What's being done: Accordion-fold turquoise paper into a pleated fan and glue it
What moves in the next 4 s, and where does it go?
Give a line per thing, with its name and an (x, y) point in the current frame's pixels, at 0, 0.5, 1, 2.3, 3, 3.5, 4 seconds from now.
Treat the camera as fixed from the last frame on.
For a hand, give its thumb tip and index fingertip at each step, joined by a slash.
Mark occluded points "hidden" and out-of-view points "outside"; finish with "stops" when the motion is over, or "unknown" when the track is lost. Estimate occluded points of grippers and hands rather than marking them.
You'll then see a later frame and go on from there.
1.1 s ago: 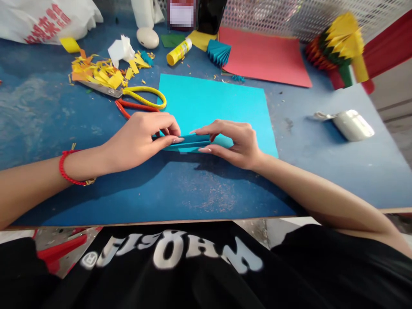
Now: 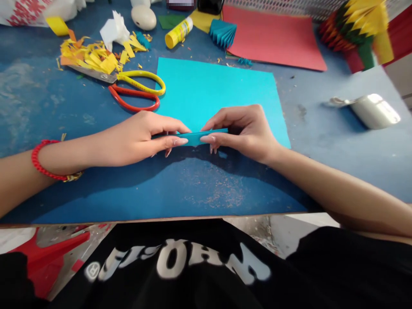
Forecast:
pleated turquoise paper strip: (193, 138) (182, 151) (196, 180) (200, 167) (204, 164) (195, 166) (198, 165)
left hand: (187, 144)/(191, 145) (192, 150)/(176, 158) (194, 156)/(199, 144) (179, 166)/(175, 171) (175, 162)/(189, 158) (188, 218)/(196, 163) (163, 225)/(168, 164)
right hand: (200, 143)/(204, 139) (238, 168)/(205, 163) (192, 191)/(195, 195) (218, 165)/(223, 170) (217, 162)/(219, 150) (200, 232)/(198, 165) (230, 222)/(231, 161)

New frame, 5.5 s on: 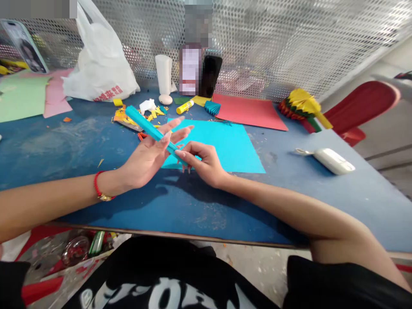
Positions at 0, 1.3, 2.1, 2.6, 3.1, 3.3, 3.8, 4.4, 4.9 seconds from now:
pleated turquoise paper strip: (164, 142) (181, 161) (178, 143) (185, 152) (188, 153) (186, 146) (176, 141) (176, 144) (176, 147)
left hand: (175, 130)/(182, 124) (182, 147)/(192, 149) (184, 146)/(176, 155) (181, 136)/(180, 144) unknown
right hand: (177, 153)/(184, 163) (185, 166)/(181, 157) (182, 159)/(186, 164) (184, 159)/(179, 155) (184, 157)/(187, 160) (183, 153)/(186, 161) (182, 152)/(188, 162) (181, 154)/(186, 165) (182, 152)/(189, 155)

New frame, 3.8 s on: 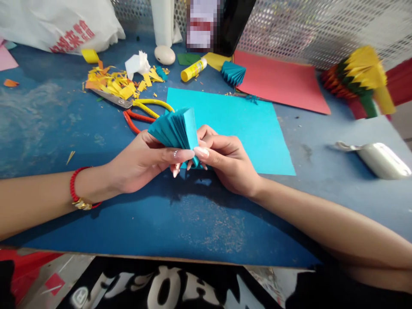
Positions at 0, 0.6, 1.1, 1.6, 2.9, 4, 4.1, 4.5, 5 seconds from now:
pleated turquoise paper strip: (180, 135) (180, 141) (179, 145) (177, 146) (190, 153) (190, 155) (189, 157) (174, 164) (160, 147)
left hand: (194, 158)/(188, 150) (201, 156)/(193, 164) (202, 159)/(202, 154) (204, 175)/(206, 152) (192, 147)/(197, 153) (187, 146)/(195, 161) (186, 146)/(193, 159) (197, 183)/(210, 177) (167, 165)/(180, 183)
right hand: (190, 154)/(198, 169) (188, 160)/(195, 173) (190, 156)/(199, 156) (190, 161)/(196, 172) (187, 162)/(204, 173) (189, 167)/(207, 172) (186, 174)/(209, 175) (181, 190)/(192, 194) (175, 175)/(177, 173)

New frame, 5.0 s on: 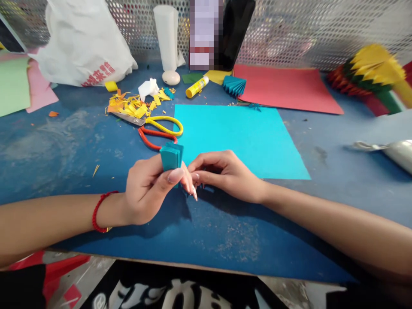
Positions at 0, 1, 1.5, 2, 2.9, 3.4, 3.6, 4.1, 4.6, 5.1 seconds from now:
pleated turquoise paper strip: (172, 160) (210, 227) (196, 215) (130, 113) (117, 111) (119, 108) (120, 113) (122, 114) (128, 117) (125, 119)
scissors with red and yellow handles: (143, 124) (135, 129) (139, 134) (157, 55) (150, 127) (148, 129) (145, 131) (148, 132) (145, 135) (131, 135)
left hand: (179, 174)/(190, 191) (208, 235)/(213, 231) (188, 225)/(204, 221) (140, 115)/(150, 127) (120, 109)/(133, 124) (118, 109)/(126, 128) (121, 110)/(129, 129) (127, 112)/(133, 130) stops
right hand: (186, 184)/(188, 182) (159, 137)/(151, 129) (160, 142)/(163, 137) (173, 105)/(167, 104) (152, 149)/(185, 144) (149, 152)/(183, 145) (149, 153)/(183, 147) (150, 151)/(190, 150) (145, 152)/(190, 151) (136, 156)/(175, 154)

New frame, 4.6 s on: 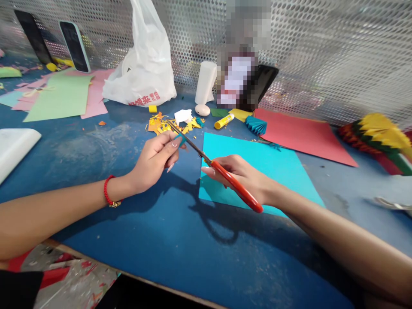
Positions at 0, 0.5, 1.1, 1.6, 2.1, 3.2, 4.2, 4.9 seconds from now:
pleated turquoise paper strip: (180, 139) (180, 142) (183, 144) (181, 142) (182, 143) (173, 147) (171, 144) (185, 147)
scissors with red and yellow handles: (210, 162) (205, 160) (206, 165) (206, 164) (208, 164) (222, 141) (215, 141) (215, 141)
left hand: (184, 138)/(180, 152) (187, 139)/(184, 151) (186, 142)/(183, 155) (187, 141)/(181, 155) (189, 141)/(183, 154) (190, 154)/(187, 154) (189, 138)/(190, 143) (181, 135)/(190, 138)
right hand: (195, 173)/(226, 178) (198, 178)/(211, 178) (195, 177)/(225, 183) (194, 175)/(224, 181) (195, 172)/(224, 184) (224, 149)/(236, 149) (174, 170)/(183, 171) (182, 152)/(182, 154)

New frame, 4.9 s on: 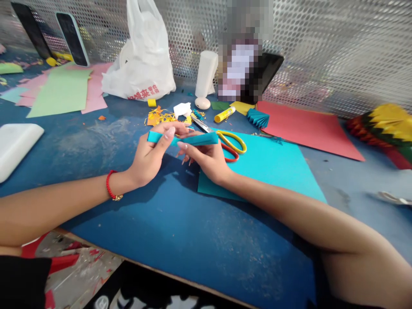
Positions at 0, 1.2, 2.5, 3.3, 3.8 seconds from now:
pleated turquoise paper strip: (182, 140) (175, 161) (185, 170) (186, 175) (184, 169)
left hand: (177, 128)/(187, 131) (196, 159)/(181, 110) (196, 181)/(190, 143) (197, 210)/(193, 137) (183, 211)/(197, 162)
right hand: (178, 145)/(179, 147) (176, 146)/(181, 147) (187, 151)/(187, 147) (192, 174)/(176, 165) (197, 151)/(181, 142)

